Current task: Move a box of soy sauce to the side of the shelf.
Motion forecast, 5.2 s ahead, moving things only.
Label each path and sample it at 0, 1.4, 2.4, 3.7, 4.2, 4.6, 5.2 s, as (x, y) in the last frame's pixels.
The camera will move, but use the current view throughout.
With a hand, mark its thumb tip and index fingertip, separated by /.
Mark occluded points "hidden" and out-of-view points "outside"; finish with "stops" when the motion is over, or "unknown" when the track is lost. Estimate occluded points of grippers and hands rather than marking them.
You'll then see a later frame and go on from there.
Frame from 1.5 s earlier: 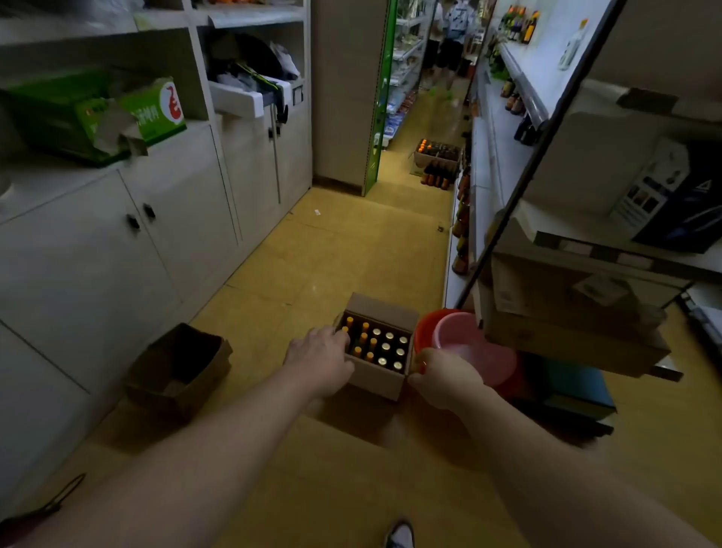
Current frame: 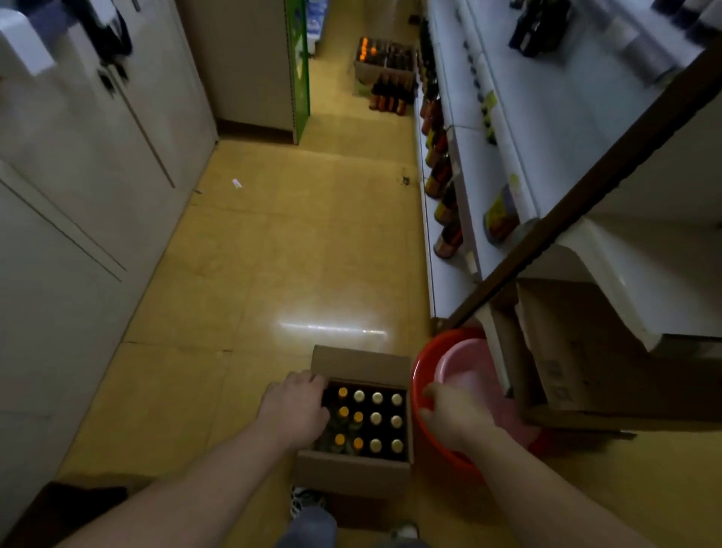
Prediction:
open cardboard box of bottles: (359, 424) (356, 419) (355, 421) (320, 400) (295, 336) (308, 259) (342, 169)
gold-capped soy sauce bottle: (376, 446) (375, 444) (375, 449) (349, 423) (331, 357) (342, 274) (368, 181)
gold-capped soy sauce bottle: (397, 447) (395, 444) (397, 449) (377, 420) (365, 355) (372, 271) (394, 182)
gold-capped soy sauce bottle: (376, 420) (375, 420) (377, 423) (343, 395) (324, 328) (334, 252) (361, 167)
gold-capped soy sauce bottle: (396, 423) (394, 421) (396, 424) (369, 390) (356, 323) (362, 246) (385, 163)
left hand: (325, 403)/(323, 383) (309, 412)/(297, 407) (305, 417)/(298, 422) (240, 412)/(230, 419) (186, 332)/(180, 341) (209, 259)/(206, 263) (265, 167)/(262, 168)
right hand: (422, 407)/(422, 402) (405, 422)/(406, 433) (404, 429)/(408, 432) (389, 399)/(394, 402) (390, 332)/(390, 335) (387, 255)/(387, 255) (409, 171)/(410, 172)

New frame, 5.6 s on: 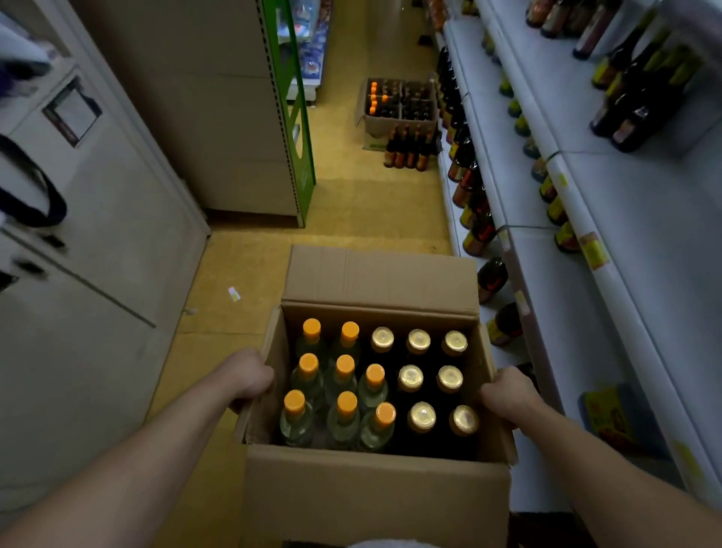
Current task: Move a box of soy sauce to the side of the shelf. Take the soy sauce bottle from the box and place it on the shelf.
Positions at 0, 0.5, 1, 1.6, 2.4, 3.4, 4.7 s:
open cardboard box of bottles: (379, 390) (389, 272) (413, 195) (412, 125) (416, 115) (409, 172) (407, 173)
gold-capped soy sauce bottle: (421, 425) (427, 288) (446, 202) (435, 127) (435, 114) (421, 171) (422, 161)
gold-capped soy sauce bottle: (461, 428) (456, 290) (471, 206) (456, 135) (450, 119) (433, 175) (433, 168)
gold-capped soy sauce bottle: (410, 383) (412, 268) (433, 191) (428, 124) (429, 113) (418, 169) (425, 159)
gold-capped soy sauce bottle: (449, 384) (438, 275) (456, 203) (449, 141) (443, 127) (431, 179) (433, 172)
left hand: (262, 373)/(260, 381) (291, 265)/(288, 272) (334, 187)/(332, 189) (345, 114)/(346, 112) (369, 111)/(371, 106) (374, 167)/(374, 166) (412, 161)/(412, 163)
right hand: (488, 394)/(489, 398) (472, 266)/(473, 269) (485, 190)/(486, 189) (471, 128)/(470, 126) (458, 118)/(458, 117) (440, 175)/(440, 173) (437, 167)/(438, 169)

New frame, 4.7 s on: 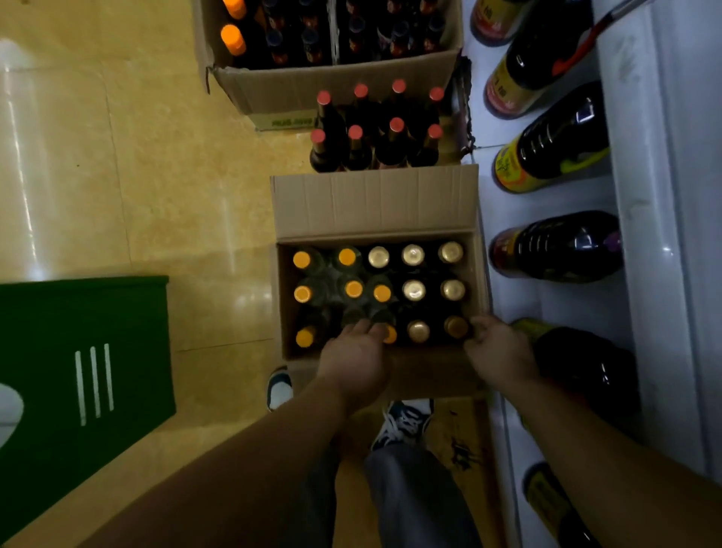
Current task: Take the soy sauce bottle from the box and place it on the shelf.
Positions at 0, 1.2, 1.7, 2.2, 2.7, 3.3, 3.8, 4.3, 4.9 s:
gold-capped soy sauce bottle: (419, 331) (425, 334) (433, 346) (469, 393) hidden hidden hidden hidden hidden
gold-capped soy sauce bottle: (455, 327) (448, 339) (465, 343) (537, 393) hidden hidden hidden hidden hidden
left hand: (386, 350)/(386, 327) (423, 338)/(421, 315) (433, 352)/(430, 324) (480, 395)/(462, 345) unknown
right hand: (469, 339)/(467, 320) (453, 330)/(456, 320) (471, 342)/(474, 329) (521, 398)/(542, 375) unknown

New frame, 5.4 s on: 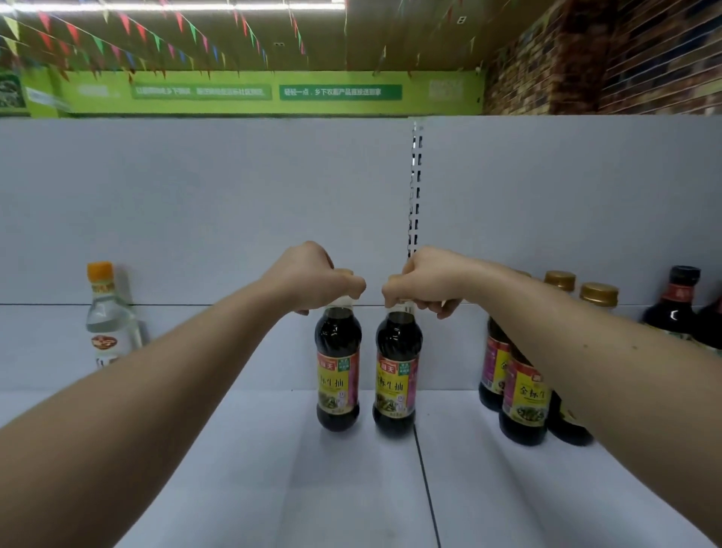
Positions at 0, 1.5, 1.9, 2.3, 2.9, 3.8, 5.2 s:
gold-capped soy sauce bottle: (337, 362) (349, 351) (342, 349) (340, 347) (343, 349) (341, 341) hidden
gold-capped soy sauce bottle: (397, 365) (387, 354) (380, 348) (378, 347) (381, 349) (383, 340) hidden
left hand: (358, 287)/(328, 294) (365, 283)/(341, 296) (359, 281)/(334, 293) (358, 282)/(331, 292) (360, 285)/(327, 289) (216, 420)/(200, 407) unknown
right hand: (386, 299)/(408, 302) (381, 299)/(391, 295) (380, 296)/(383, 287) (375, 295)/(378, 282) (377, 290)/(383, 266) (269, 409)/(277, 394) unknown

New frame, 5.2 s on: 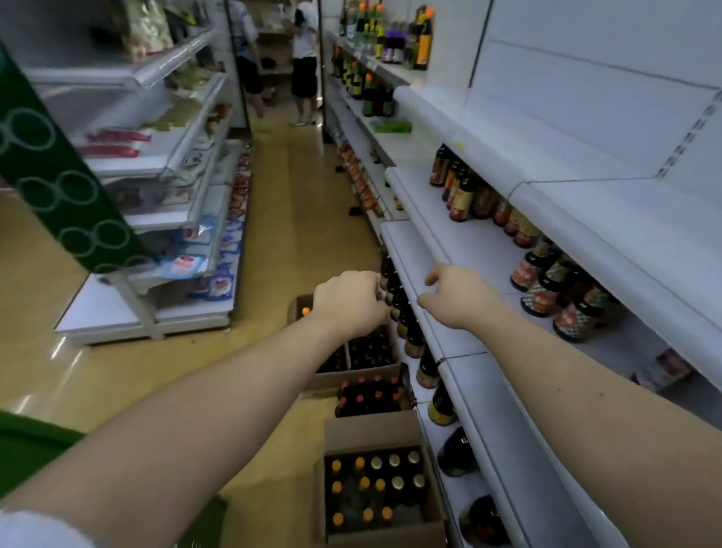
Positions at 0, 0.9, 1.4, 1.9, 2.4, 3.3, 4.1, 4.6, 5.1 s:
gold-capped soy sauce bottle: (398, 487) (398, 487) (398, 487) (400, 489) (407, 482) (402, 432) (383, 345) (399, 267) (449, 239)
gold-capped soy sauce bottle: (419, 485) (419, 485) (419, 485) (416, 488) (423, 484) (429, 437) (430, 358) (457, 291) (516, 267)
left hand: (379, 299)/(374, 297) (371, 465)/(368, 459) (400, 488)/(397, 468) (401, 485)/(398, 475) (411, 485)/(404, 466) (405, 430)/(396, 417) (407, 326)/(389, 313) (437, 236)/(408, 223) (503, 188)/(471, 177)
right hand: (421, 293)/(430, 283) (414, 467)/(414, 462) (417, 485)/(416, 466) (417, 484)/(415, 475) (423, 484)/(424, 476) (429, 432)/(442, 422) (430, 327)/(451, 322) (458, 247)/(489, 246) (541, 196)/(576, 206)

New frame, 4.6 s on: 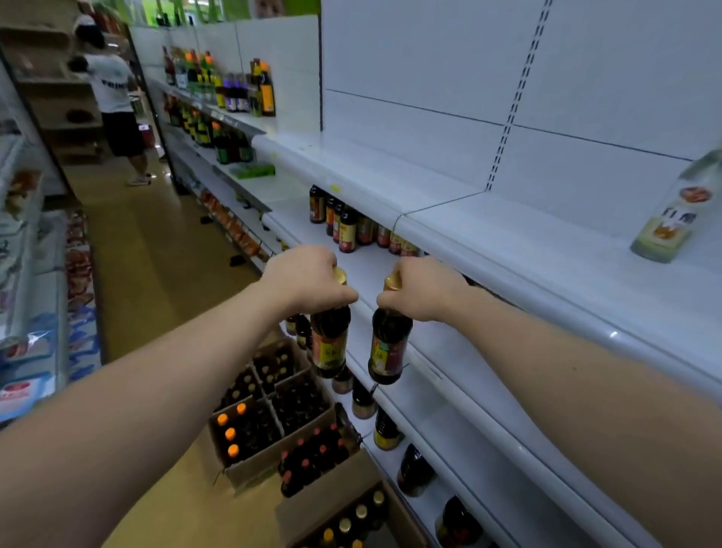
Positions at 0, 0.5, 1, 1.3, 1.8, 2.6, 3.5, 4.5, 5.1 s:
gold-capped soy sauce bottle: (329, 331) (374, 296) (544, 296) outside outside outside outside outside outside
gold-capped soy sauce bottle: (389, 337) (439, 306) (634, 314) outside outside outside outside outside outside
left hand: (356, 290)/(323, 284) (406, 239)/(375, 234) (584, 226)/(547, 209) outside outside outside outside outside outside
right hand: (377, 295)/(403, 287) (440, 242)/(466, 244) (646, 222)/(670, 228) outside outside outside outside outside outside

